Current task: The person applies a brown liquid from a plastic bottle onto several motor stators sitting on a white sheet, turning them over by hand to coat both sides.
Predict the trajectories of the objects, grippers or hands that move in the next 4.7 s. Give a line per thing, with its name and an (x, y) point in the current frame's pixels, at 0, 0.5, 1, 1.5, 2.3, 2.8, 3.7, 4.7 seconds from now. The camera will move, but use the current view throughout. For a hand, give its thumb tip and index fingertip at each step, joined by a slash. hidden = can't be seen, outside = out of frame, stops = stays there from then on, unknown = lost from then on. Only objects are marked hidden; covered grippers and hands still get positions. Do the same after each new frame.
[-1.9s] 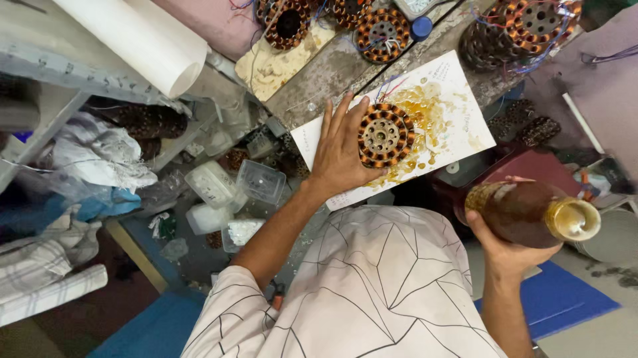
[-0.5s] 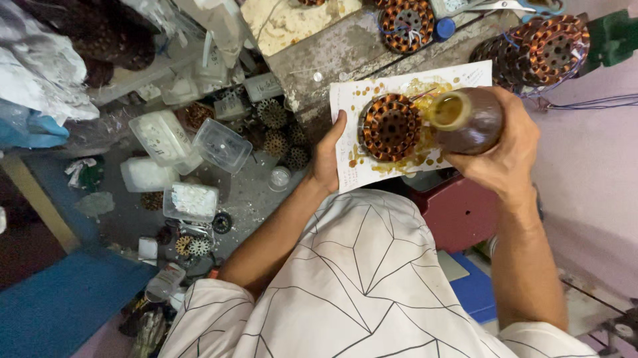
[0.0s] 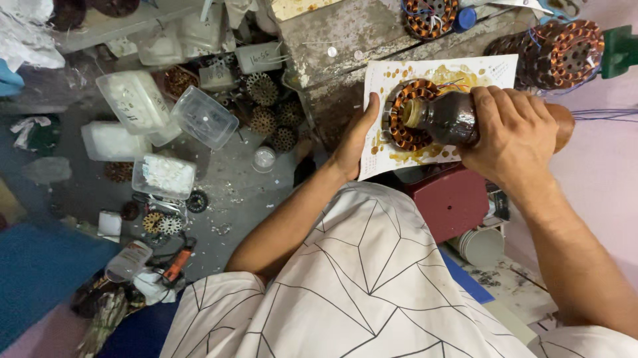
plastic bottle of brown liquid: (486, 121) (491, 117) (488, 106) (494, 96) (517, 99) (527, 111) (520, 136) (502, 142)
right hand: (465, 127)/(477, 89) (472, 121)/(476, 81) (477, 118)/(476, 73) (473, 103)/(485, 65) (507, 109)/(511, 68) (509, 116)/(522, 80) (497, 139)/(509, 101) (488, 152)/(488, 113)

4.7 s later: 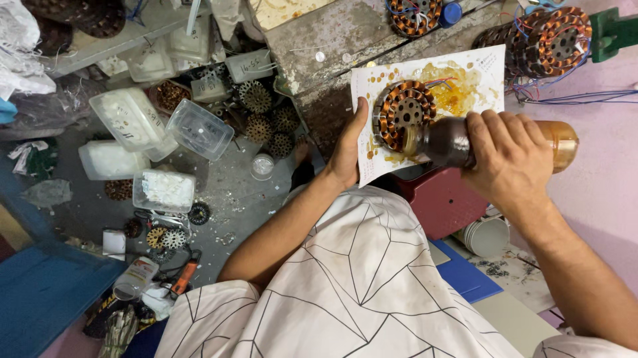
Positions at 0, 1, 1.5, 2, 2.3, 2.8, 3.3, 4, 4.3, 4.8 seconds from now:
plastic bottle of brown liquid: (488, 143) (479, 113) (471, 102) (492, 90) (498, 79) (510, 84) (521, 103) (514, 146) (507, 152) (491, 160)
right hand: (475, 153)/(472, 116) (463, 117)/(463, 78) (449, 108)/(454, 68) (460, 104)/(473, 60) (464, 93)/(482, 50) (483, 86)/(494, 49) (507, 110)/(506, 76) (490, 144)/(500, 117) (489, 151)/(494, 124) (477, 161)/(476, 133)

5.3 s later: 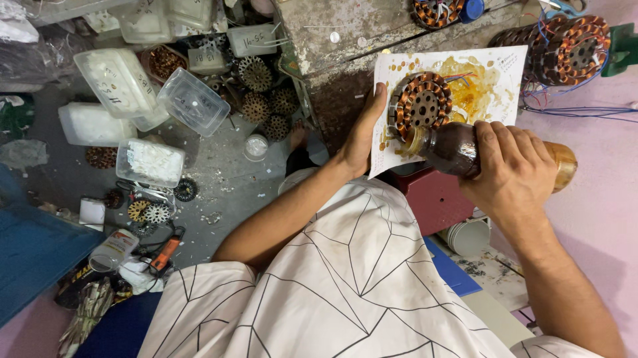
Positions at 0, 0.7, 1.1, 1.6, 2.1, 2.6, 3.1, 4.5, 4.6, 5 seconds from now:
plastic bottle of brown liquid: (490, 154) (485, 123) (490, 131) (551, 134) (536, 144) (566, 194) (557, 252) (506, 241) stops
stained white sheet: (447, 110) (451, 110) (449, 101) (431, 97) (435, 116) stops
copper-wound motor stator: (422, 106) (422, 106) (422, 106) (422, 106) (425, 115) outside outside outside stops
copper-wound motor stator: (439, 8) (439, 8) (439, 8) (439, 8) (439, 8) (439, 8) (439, 8) (450, 4) outside outside
left hand: (378, 89)/(404, 79) (379, 90)/(403, 78) (374, 88)/(400, 79) (399, 95)/(363, 39) (428, 156)/(503, 72) outside outside (429, 29)/outside (433, 30)/outside (478, 18)/outside
right hand: (476, 156)/(482, 126) (467, 123)/(484, 91) (473, 134)/(482, 97) (501, 137)/(558, 132) (494, 144)/(556, 136) (526, 179)/(601, 185) (515, 235)/(576, 242) (477, 229)/(522, 230) (480, 228)/(520, 231) (477, 235)/(520, 229)

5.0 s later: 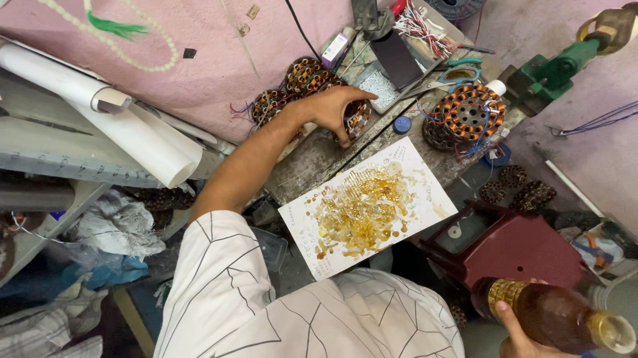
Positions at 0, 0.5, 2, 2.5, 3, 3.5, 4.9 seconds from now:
plastic bottle of brown liquid: (550, 313) (537, 292) (430, 239) (434, 236) (433, 238) (432, 238) (447, 236)
copper-wound motor stator: (356, 118) (364, 181) (354, 247) stops
left hand: (344, 145)/(379, 96) (375, 221)/(356, 159) (361, 209)/(361, 203) (339, 192)/(346, 182) (347, 204)/(352, 198) (340, 209)/(351, 197) unknown
right hand: (510, 311)/(560, 291) (488, 283)/(567, 278) (397, 250)/(435, 223) (399, 248)/(442, 221) (399, 249)/(442, 222) (399, 249)/(442, 222) (393, 244)/(436, 217)

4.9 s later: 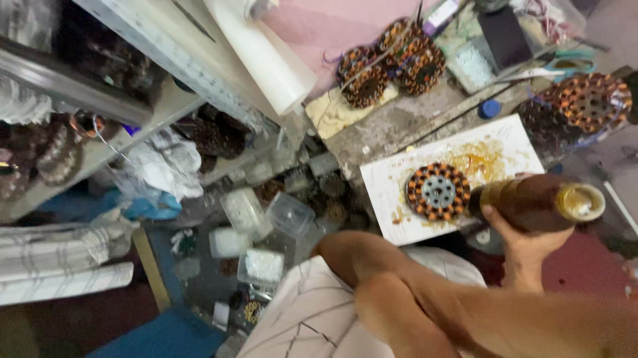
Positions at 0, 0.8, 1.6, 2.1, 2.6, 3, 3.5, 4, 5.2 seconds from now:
plastic bottle of brown liquid: (533, 203) (544, 194) (492, 194) (491, 188) (484, 181) (491, 166) (490, 164) (516, 159) (529, 184)
copper-wound motor stator: (438, 192) (438, 192) (431, 184) stops
right hand: (465, 202)/(523, 183) (496, 201)/(564, 181) (482, 206)/(473, 167) (480, 199)/(465, 164) (477, 190)/(465, 156) (483, 177)/(470, 145) (484, 174)/(471, 141) (502, 167)/(489, 138) (519, 191)/(509, 160)

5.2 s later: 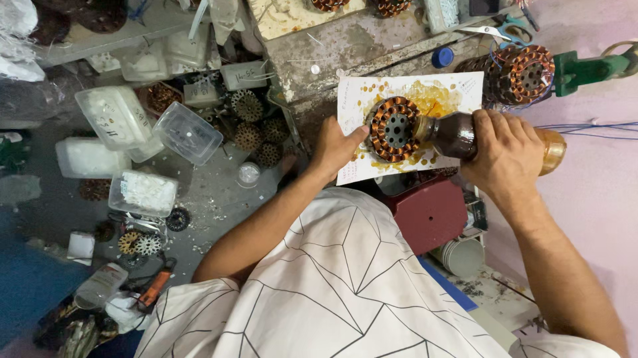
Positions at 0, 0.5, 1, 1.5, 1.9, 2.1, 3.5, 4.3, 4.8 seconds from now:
plastic bottle of brown liquid: (488, 140) (487, 149) (477, 158) (470, 153) (461, 145) (462, 143) (462, 167) (479, 172) (488, 161)
right hand: (475, 145)/(479, 113) (457, 166)/(472, 123) (460, 163)/(465, 130) (453, 161)/(455, 124) (448, 154)/(449, 116) (449, 149)/(449, 112) (448, 170)/(454, 139) (465, 175)/(474, 141) (470, 165)/(483, 134)

